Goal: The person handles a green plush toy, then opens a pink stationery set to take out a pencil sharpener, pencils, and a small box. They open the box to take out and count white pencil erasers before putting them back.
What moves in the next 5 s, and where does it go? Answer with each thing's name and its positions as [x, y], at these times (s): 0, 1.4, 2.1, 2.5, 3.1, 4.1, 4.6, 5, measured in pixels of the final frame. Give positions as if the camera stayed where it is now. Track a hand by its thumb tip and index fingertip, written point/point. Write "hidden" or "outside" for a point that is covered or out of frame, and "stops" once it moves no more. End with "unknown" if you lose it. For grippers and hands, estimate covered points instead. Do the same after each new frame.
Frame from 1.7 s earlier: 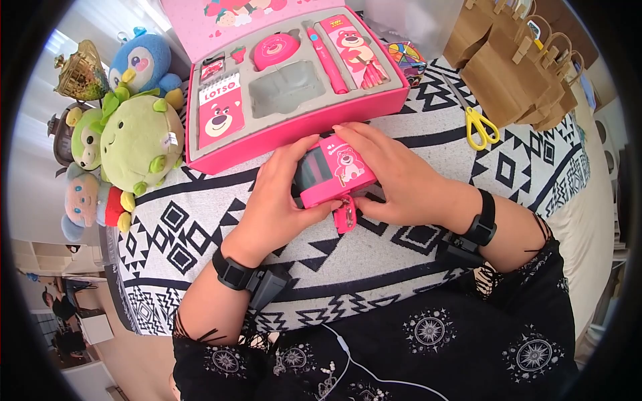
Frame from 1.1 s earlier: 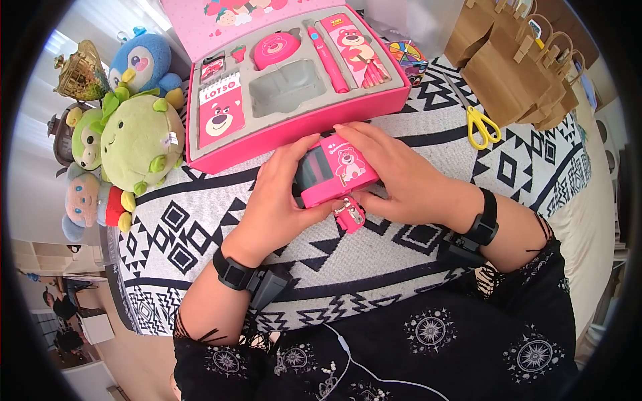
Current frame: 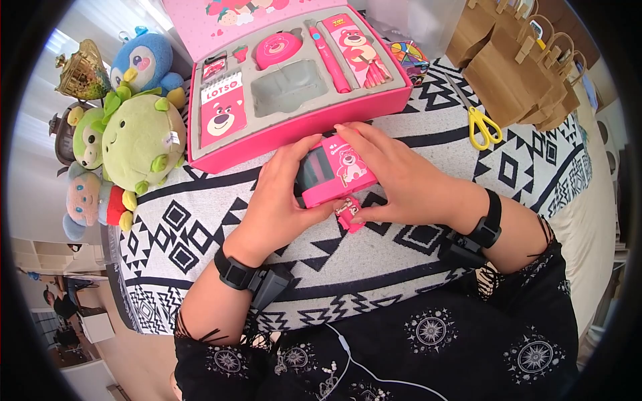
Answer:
pink Lotso pencil sharpener: [335, 170] [322, 159] [324, 159] [325, 159] [326, 158] [331, 154] stops
pink sharpener crank and blade piece: [350, 215] [347, 213] [349, 210] [348, 188] [342, 194] stops
left hand: [338, 203]/[319, 137] [324, 190]/[296, 132] [324, 190]/[304, 143] [325, 190]/[307, 146] [324, 199]/[312, 151] [328, 203]/[324, 173] [323, 201]/[322, 173] [322, 201]/[323, 173]
right hand: [359, 217]/[342, 128] [364, 234]/[355, 210] [361, 224]/[348, 199] [358, 201]/[366, 192] [353, 203]/[358, 198] [346, 203]/[354, 205] [346, 204]/[359, 210] [346, 204]/[359, 210]

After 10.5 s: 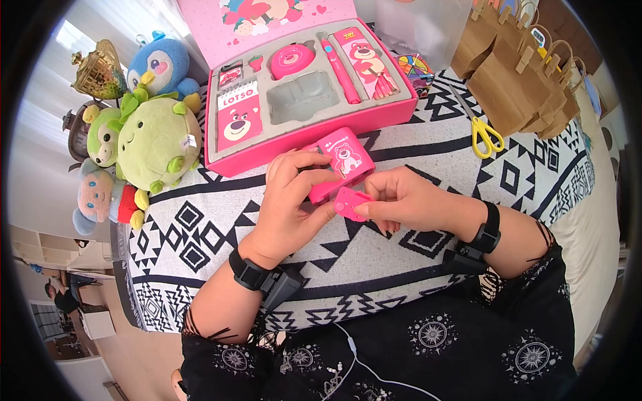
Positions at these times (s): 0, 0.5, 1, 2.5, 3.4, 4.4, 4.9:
pink sharpener crank and blade piece: [352, 205] [352, 204] [352, 204] [358, 212] stops
left hand: [337, 205]/[334, 178] [336, 205]/[334, 178] [335, 205]/[333, 178] [299, 162]/[293, 152] [264, 83]/[242, 84] [267, 79]/[243, 82] [270, 80]/[244, 83]

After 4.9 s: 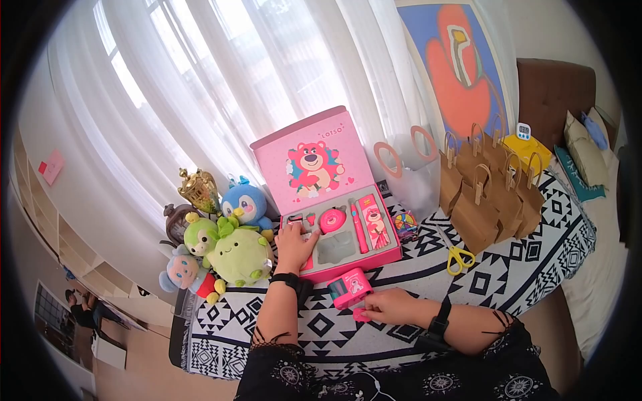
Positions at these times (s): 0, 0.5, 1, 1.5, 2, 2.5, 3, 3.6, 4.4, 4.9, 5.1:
Lotso spiral notepad: [308, 262] [308, 262] [308, 262] [308, 261] [294, 253] [271, 324] stops
small strawberry-shaped eraser: [311, 219] [311, 219] [311, 219] [311, 219] [311, 219] [311, 219] [311, 219] [311, 217] [301, 220] [311, 318] [309, 318]
left hand: [318, 234]/[303, 233] [316, 232]/[302, 230] [317, 232]/[301, 232] [317, 230]/[300, 229] [283, 220]/[274, 226] [278, 294]/[268, 295] [290, 265]/[286, 258] [312, 220]/[312, 214] [298, 223]/[298, 220] [312, 324]/[310, 318] [312, 307]/[314, 296]

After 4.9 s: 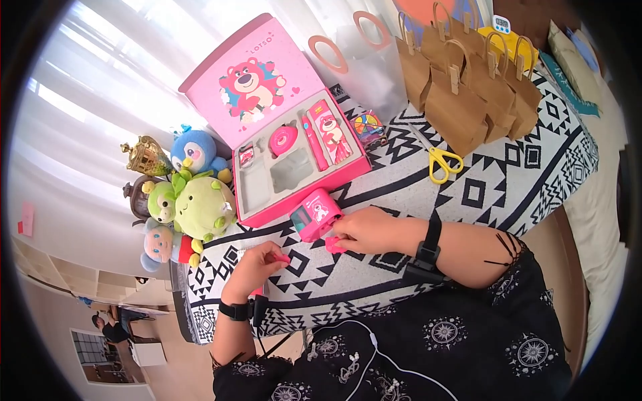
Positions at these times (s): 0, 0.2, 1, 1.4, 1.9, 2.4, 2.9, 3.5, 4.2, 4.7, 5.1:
round pink mini desk vacuum: [283, 139] [283, 139] [285, 139] [286, 139] [284, 137] [284, 137] [282, 133] [292, 175] [352, 190] [356, 207] [357, 210]
left hand: [285, 265]/[281, 260] [277, 248]/[275, 234] [276, 150]/[291, 125] [275, 152]/[293, 126] [270, 154]/[291, 123] [273, 156]/[285, 123] [273, 152]/[278, 119] [319, 197]/[274, 156] [370, 202]/[332, 180] [370, 226]/[335, 191] [372, 231]/[339, 188]
right hand: [341, 245]/[349, 240] [342, 245]/[350, 240] [339, 211]/[333, 177] [342, 205]/[335, 170] [342, 203]/[334, 170] unknown

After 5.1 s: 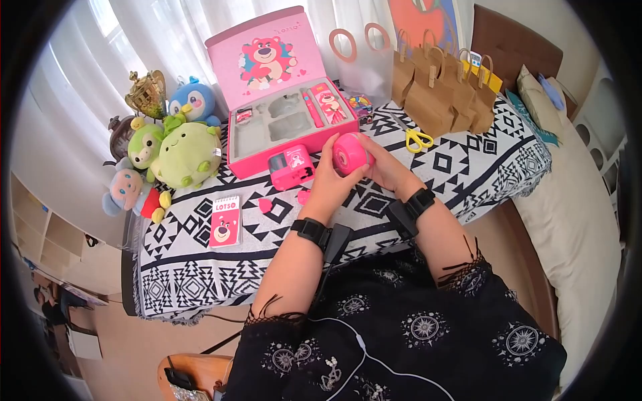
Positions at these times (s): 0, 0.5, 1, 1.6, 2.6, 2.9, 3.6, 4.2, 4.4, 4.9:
round pink mini desk vacuum: [351, 154] [354, 155] [354, 154] [352, 153] [352, 153] [352, 153] [355, 154] [354, 153] [354, 153] [330, 149]
left hand: [366, 167]/[338, 134] [367, 172]/[339, 135] [370, 173]/[339, 137] [370, 171]/[340, 138] [370, 171]/[339, 140] [371, 172]/[339, 142] [373, 175]/[344, 133] [368, 171]/[338, 139] [369, 171]/[338, 136] [350, 156]/[314, 130]

